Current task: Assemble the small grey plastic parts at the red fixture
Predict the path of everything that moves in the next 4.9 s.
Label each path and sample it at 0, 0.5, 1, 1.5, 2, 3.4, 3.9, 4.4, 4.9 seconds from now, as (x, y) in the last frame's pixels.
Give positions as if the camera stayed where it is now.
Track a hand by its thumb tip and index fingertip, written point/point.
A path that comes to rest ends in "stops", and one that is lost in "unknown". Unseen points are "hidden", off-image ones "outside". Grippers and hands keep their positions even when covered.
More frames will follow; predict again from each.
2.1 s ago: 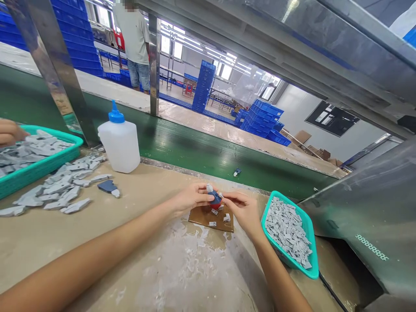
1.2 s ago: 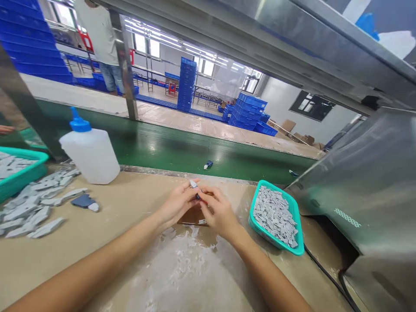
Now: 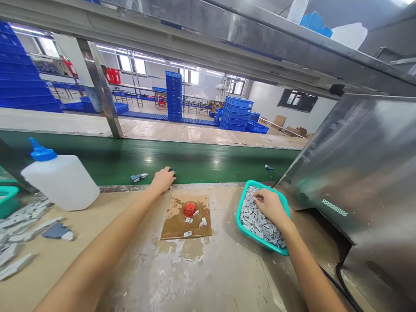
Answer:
blue and grey plastic part: (172, 172) (124, 185) (86, 198) (97, 199) (119, 196) (144, 207) (144, 192) (150, 177) (135, 176)
blue and grey plastic part: (269, 167) (269, 167) (269, 167) (269, 167) (269, 167) (269, 167) (269, 167) (269, 167) (218, 171)
small grey plastic piece: hidden (247, 195) (195, 204) (191, 207) (192, 207) (187, 201) hidden hidden hidden
left hand: (173, 177)/(176, 175) (164, 179)/(165, 174) (164, 183)/(162, 179) (166, 185)/(163, 181) (171, 189)/(174, 182) (186, 203)/(186, 199) (167, 184)/(168, 174) (154, 180)/(155, 167) unknown
right hand: (259, 199)/(252, 198) (246, 196)/(244, 193) (198, 206)/(194, 205) (196, 207)/(190, 211) (198, 207)/(192, 212) (191, 204)/(185, 203) (238, 180)/(233, 176) (257, 201)/(247, 201) (256, 201)/(252, 204)

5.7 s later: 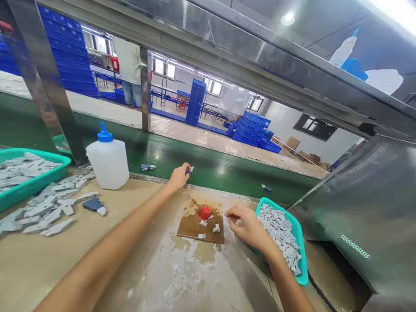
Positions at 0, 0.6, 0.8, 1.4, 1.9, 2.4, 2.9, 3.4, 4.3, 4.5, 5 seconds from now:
blue and grey plastic part: (189, 170) (176, 175) (180, 178) (191, 191) (200, 196) (202, 196) (196, 185) (178, 179) (150, 170) stops
blue and grey plastic part: (266, 188) (266, 188) (266, 188) (266, 188) (266, 188) (266, 188) (266, 188) (266, 188) (182, 181) (185, 187) (201, 196)
small grey plastic piece: (227, 216) (208, 210) (208, 210) (208, 208) (214, 200) (212, 204) hidden hidden hidden hidden hidden
small grey plastic piece: hidden hidden hidden hidden hidden hidden hidden hidden (264, 215) (262, 211) (211, 208)
left hand: (190, 177)/(191, 169) (189, 179)/(188, 176) (191, 183)/(190, 179) (203, 198)/(203, 193) (211, 203)/(211, 198) (213, 203)/(211, 196) (198, 184)/(199, 179) (177, 179)/(181, 164) (186, 185)/(183, 178) (192, 186)/(190, 185) (215, 208)/(204, 202)
right hand: (231, 220)/(224, 219) (213, 212)/(208, 216) (212, 212)/(208, 216) (212, 209)/(208, 211) (214, 203)/(213, 200) (214, 206)/(210, 201) (233, 197)/(229, 185) (267, 218)/(259, 218) (266, 219)/(262, 218) (262, 213)/(267, 215) (213, 209)/(211, 214)

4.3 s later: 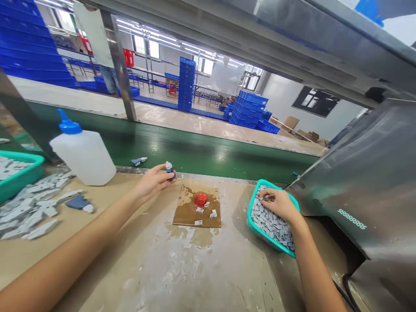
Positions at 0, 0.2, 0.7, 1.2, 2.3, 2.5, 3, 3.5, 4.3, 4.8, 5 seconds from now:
white squeeze bottle with blue nozzle: (84, 155) (84, 155) (84, 155) (84, 155) (84, 155) (84, 155) (84, 155) (84, 155) (84, 155) (112, 168) (122, 172)
blue and grey plastic part: (170, 171) (171, 177) (176, 187) (165, 182) (181, 189) (180, 190) (179, 184) (189, 178) (162, 168) (144, 162) (144, 162)
small grey plastic piece: (261, 197) (259, 193) (203, 196) (203, 196) (204, 188) (201, 191) hidden hidden hidden hidden hidden
left hand: (176, 174)/(173, 167) (183, 174)/(181, 174) (206, 196)/(195, 190) (185, 180)/(180, 175) (200, 191)/(198, 183) (199, 191)/(198, 183) (200, 186)/(198, 182) (199, 180)/(196, 174) (169, 164)/(172, 154) unknown
right hand: (263, 201)/(259, 199) (259, 195)/(263, 196) (205, 197)/(203, 202) (209, 197)/(203, 202) (207, 192)/(203, 189) (204, 195)/(200, 192) (201, 197)/(193, 188) (199, 198)/(193, 184) (271, 202)/(266, 198) (281, 212)/(276, 207) (281, 213)/(276, 207)

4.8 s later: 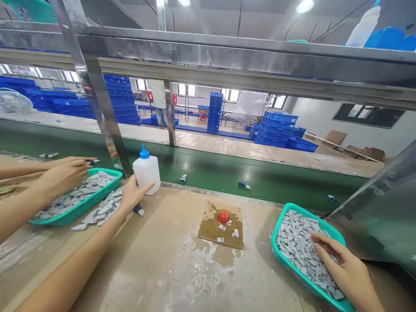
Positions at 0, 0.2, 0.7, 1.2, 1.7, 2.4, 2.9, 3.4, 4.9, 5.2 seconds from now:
white squeeze bottle with blue nozzle: (159, 183) (164, 186) (191, 196) (192, 190) (188, 190) (146, 175) stops
blue and grey plastic part: (244, 185) (244, 185) (244, 185) (244, 185) (244, 185) (244, 185) (191, 178) (201, 185) (217, 197) (217, 199)
small grey plastic piece: hidden hidden hidden hidden hidden hidden (287, 217) (242, 204) (228, 201) (226, 202)
right hand: (315, 244)/(310, 237) (314, 244)/(309, 237) (314, 245)/(307, 239) (314, 245)/(306, 241) (304, 238)/(295, 232) (292, 221)/(285, 218) (289, 219)/(284, 213) (244, 207)/(240, 206) (231, 203)/(228, 203) (229, 205)/(225, 204)

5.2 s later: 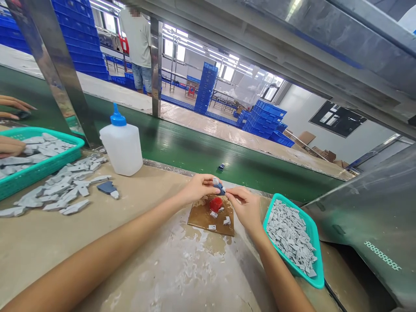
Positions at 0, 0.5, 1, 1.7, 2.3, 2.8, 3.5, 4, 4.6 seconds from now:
blue and grey plastic part: (219, 187) (219, 181) (183, 152) (166, 150) (152, 148) (152, 148) hidden hidden hidden
blue and grey plastic part: (221, 167) (221, 167) (221, 167) (221, 167) (213, 172) (211, 187) (196, 180) (202, 179) (210, 184)
small grey plastic piece: hidden hidden hidden (274, 214) (253, 203) (224, 197) (220, 201) (222, 199) (229, 192)
left hand: (223, 192)/(222, 185) (227, 186)/(223, 178) (186, 158)/(187, 156) (177, 157)/(178, 148) (205, 167)/(203, 162) (228, 193)/(223, 190) (205, 176)/(204, 175) (206, 178)/(212, 173) (216, 185)/(220, 179)
right hand: (228, 193)/(223, 193) (224, 196)/(217, 189) (278, 206)/(274, 207) (277, 214)/(276, 217) (255, 205)/(251, 202) (228, 198)/(225, 202) (226, 202)/(220, 206) (228, 199)/(222, 203) (230, 195)/(229, 191)

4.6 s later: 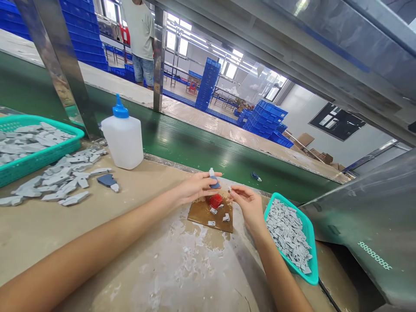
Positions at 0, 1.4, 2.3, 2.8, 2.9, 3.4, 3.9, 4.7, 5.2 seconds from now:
blue and grey plastic part: (214, 180) (196, 156) (171, 154) (171, 154) (171, 154) (171, 154) hidden hidden hidden
blue and grey plastic part: (256, 177) (256, 177) (225, 164) (214, 161) (206, 164) (201, 166) (206, 172) (226, 186) (229, 184)
small grey plastic piece: hidden hidden (277, 197) (249, 193) (241, 194) (222, 198) (219, 197) (233, 187) (233, 187)
left hand: (217, 182)/(221, 176) (189, 164)/(191, 149) (213, 165)/(214, 158) (205, 163)/(208, 161) (203, 164)/(207, 162) (209, 167)/(212, 164) (213, 175)/(213, 170) (230, 193)/(232, 186) (235, 191)/(234, 182)
right hand: (230, 192)/(230, 188) (278, 209)/(271, 206) (278, 198)/(277, 196) (249, 195)/(247, 185) (241, 197)/(240, 191) (224, 201)/(222, 200) (225, 201)/(217, 202) (235, 193)/(234, 190) (235, 195)/(232, 190)

